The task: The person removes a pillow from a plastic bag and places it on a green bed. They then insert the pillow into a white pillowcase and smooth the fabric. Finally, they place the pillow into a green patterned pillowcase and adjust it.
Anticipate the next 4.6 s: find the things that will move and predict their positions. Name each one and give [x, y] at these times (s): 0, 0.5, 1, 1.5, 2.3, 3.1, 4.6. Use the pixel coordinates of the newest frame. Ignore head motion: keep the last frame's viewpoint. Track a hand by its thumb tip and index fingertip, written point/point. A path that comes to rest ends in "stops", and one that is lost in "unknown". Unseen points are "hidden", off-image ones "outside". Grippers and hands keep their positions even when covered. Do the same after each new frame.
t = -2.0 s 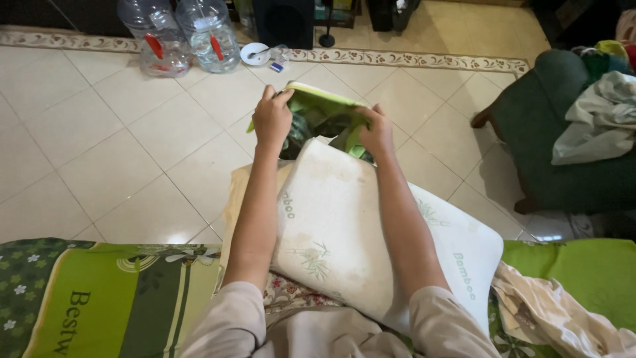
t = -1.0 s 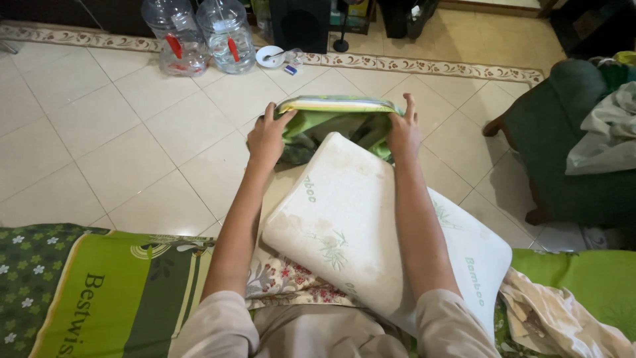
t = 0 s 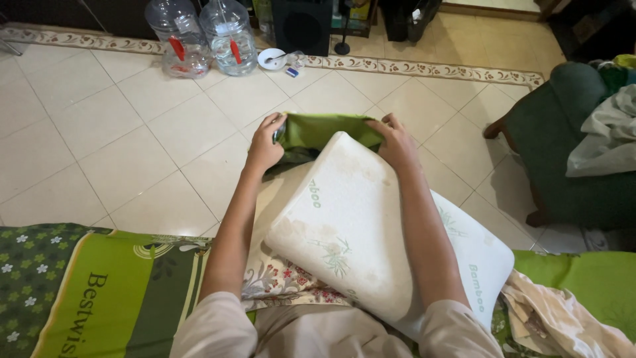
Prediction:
green patterned pillowcase: [323, 131] [331, 122] [326, 134] [329, 117] [354, 109] [353, 112] [355, 100]
left hand: [272, 146]/[286, 114] [289, 150]/[297, 107] [296, 165]/[306, 132] [307, 83]/[307, 71] [332, 73]/[321, 63] [329, 98]/[315, 65] [355, 104]/[337, 78]
right hand: [378, 143]/[366, 123] [374, 146]/[369, 107] [377, 151]/[371, 133] [361, 126]/[362, 102] [403, 95]/[392, 79] [406, 112]/[392, 97] [389, 123]/[392, 113]

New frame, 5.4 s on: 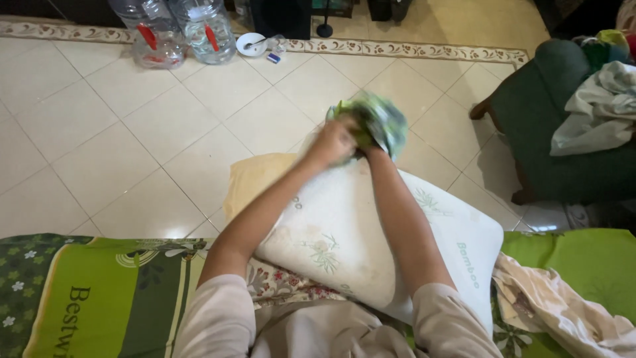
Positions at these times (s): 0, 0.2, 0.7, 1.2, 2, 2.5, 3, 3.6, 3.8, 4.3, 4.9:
green patterned pillowcase: [370, 124] [333, 102] [334, 109] [341, 135] [357, 123] [328, 107] [321, 100] [341, 115] [336, 115] [311, 115] [343, 124]
left hand: [352, 141]/[358, 123] [303, 111]/[295, 75] [292, 110]/[291, 88] [326, 173]/[325, 136] [324, 135]/[324, 120] [281, 82]/[269, 68] [303, 108]/[303, 53] [324, 128]/[345, 81] [324, 137]/[343, 89] [253, 91]/[258, 94] [327, 128]/[334, 93]
right hand: [343, 112]/[347, 106] [358, 108]/[359, 99] [362, 109]/[370, 92] [339, 122]/[357, 98] [394, 105]/[406, 98] [390, 106]/[399, 98] [352, 112]/[346, 108] [318, 122]/[315, 117] [319, 117]/[316, 113] [348, 92]/[346, 99] [356, 81]/[356, 84]

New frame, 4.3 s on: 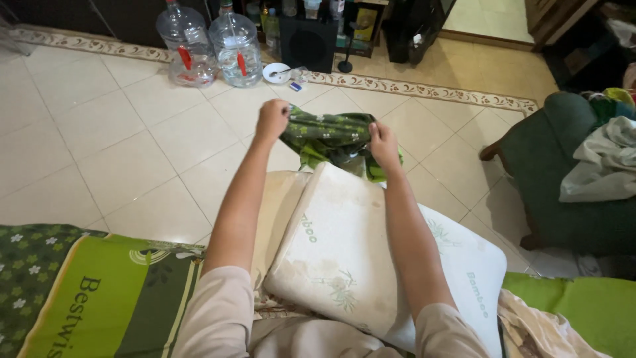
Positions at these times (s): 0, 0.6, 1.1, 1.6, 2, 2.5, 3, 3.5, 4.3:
green patterned pillowcase: [333, 141] [363, 152] [358, 148] [359, 138] [335, 134] [335, 144] [344, 142] [331, 122] [332, 142]
left hand: [282, 114]/[286, 117] [347, 154]/[357, 122] [315, 135]/[326, 139] [316, 130]/[334, 108] [320, 109]/[323, 95] [308, 138]/[328, 111] [317, 142]/[341, 123] [290, 78]/[297, 74] [279, 118]/[282, 87]
right hand: [370, 124]/[366, 130] [378, 114]/[378, 117] [397, 118]/[398, 116] [399, 116]/[411, 108] [332, 169]/[346, 114] [373, 130]/[364, 122] [375, 128]/[369, 115] [374, 146]/[367, 131] [396, 134]/[385, 135]

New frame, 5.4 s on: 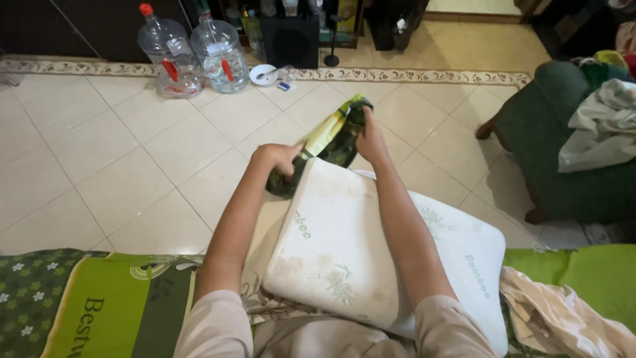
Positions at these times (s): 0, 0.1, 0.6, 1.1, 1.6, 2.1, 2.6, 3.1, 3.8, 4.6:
green patterned pillowcase: [326, 141] [327, 143] [332, 130] [326, 136] [328, 122] [331, 134] [327, 141] [333, 134] [340, 141] [299, 160]
white bamboo-print pillow: [376, 254] [376, 254] [376, 254] [376, 254] [380, 224] [392, 229] [395, 234] [396, 233] [407, 231] [403, 237]
left hand: [290, 181]/[300, 151] [305, 184]/[320, 136] [309, 126]/[299, 115] [295, 141]/[306, 116] [292, 141]/[313, 126] [297, 158]/[315, 127] [298, 162]/[316, 138] [295, 152]/[315, 140] [317, 172]/[322, 154] [357, 145]/[365, 132]
right hand: [361, 129]/[363, 103] [358, 131]/[361, 101] [375, 134]/[370, 105] [337, 138]/[334, 135] [347, 125]/[345, 118] [333, 149]/[329, 137] [302, 178]/[303, 166] [323, 145]/[319, 144] [351, 145]/[362, 124] [361, 158]/[364, 155]

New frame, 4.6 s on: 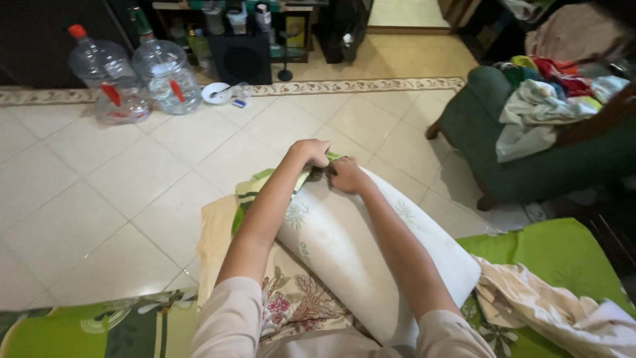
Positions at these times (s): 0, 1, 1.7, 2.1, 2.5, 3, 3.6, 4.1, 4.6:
green patterned pillowcase: [263, 187] [281, 165] [291, 168] [295, 170] [292, 177] [296, 157] [299, 168] [304, 163] [249, 197]
white bamboo-print pillow: [376, 249] [375, 245] [371, 249] [370, 252] [373, 251] [371, 242] [369, 247] [369, 247] [349, 250]
left hand: [320, 166]/[326, 152] [380, 142]/[379, 142] [308, 195]/[311, 172] [273, 198]/[273, 180] [255, 223]/[259, 192] [289, 177]/[292, 156] [296, 179]/[301, 164] [312, 181]/[309, 181] [283, 171]/[280, 167]
right hand: [326, 178]/[328, 174] [335, 161]/[342, 153] [321, 170]/[328, 160] [296, 193]/[311, 186] [264, 218]/[279, 214] [278, 165]/[282, 169] [302, 191]/[320, 182] [322, 179]/[322, 186] [286, 186]/[292, 197]

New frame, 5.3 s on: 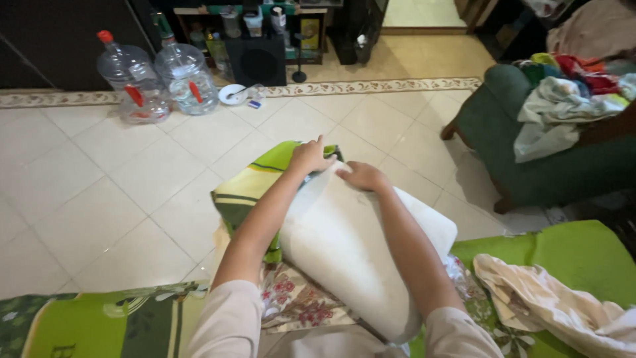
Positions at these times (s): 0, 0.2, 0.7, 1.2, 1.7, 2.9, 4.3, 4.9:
green patterned pillowcase: [260, 187] [259, 186] [274, 178] [274, 173] [281, 178] [296, 182] [305, 171] [300, 168]
left hand: [332, 157]/[319, 143] [329, 151]/[328, 151] [351, 156]/[345, 153] [314, 175]/[309, 168] [294, 192]/[282, 187] [283, 239]/[280, 192] [288, 211]/[301, 174] [334, 188]/[331, 184]
right hand: [334, 171]/[343, 167] [336, 170]/[338, 169] [345, 164]/[348, 167] [337, 165]/[346, 164] [280, 211]/[286, 213] [284, 209]/[304, 199] [318, 182]/[327, 178] [337, 195]/[338, 200]

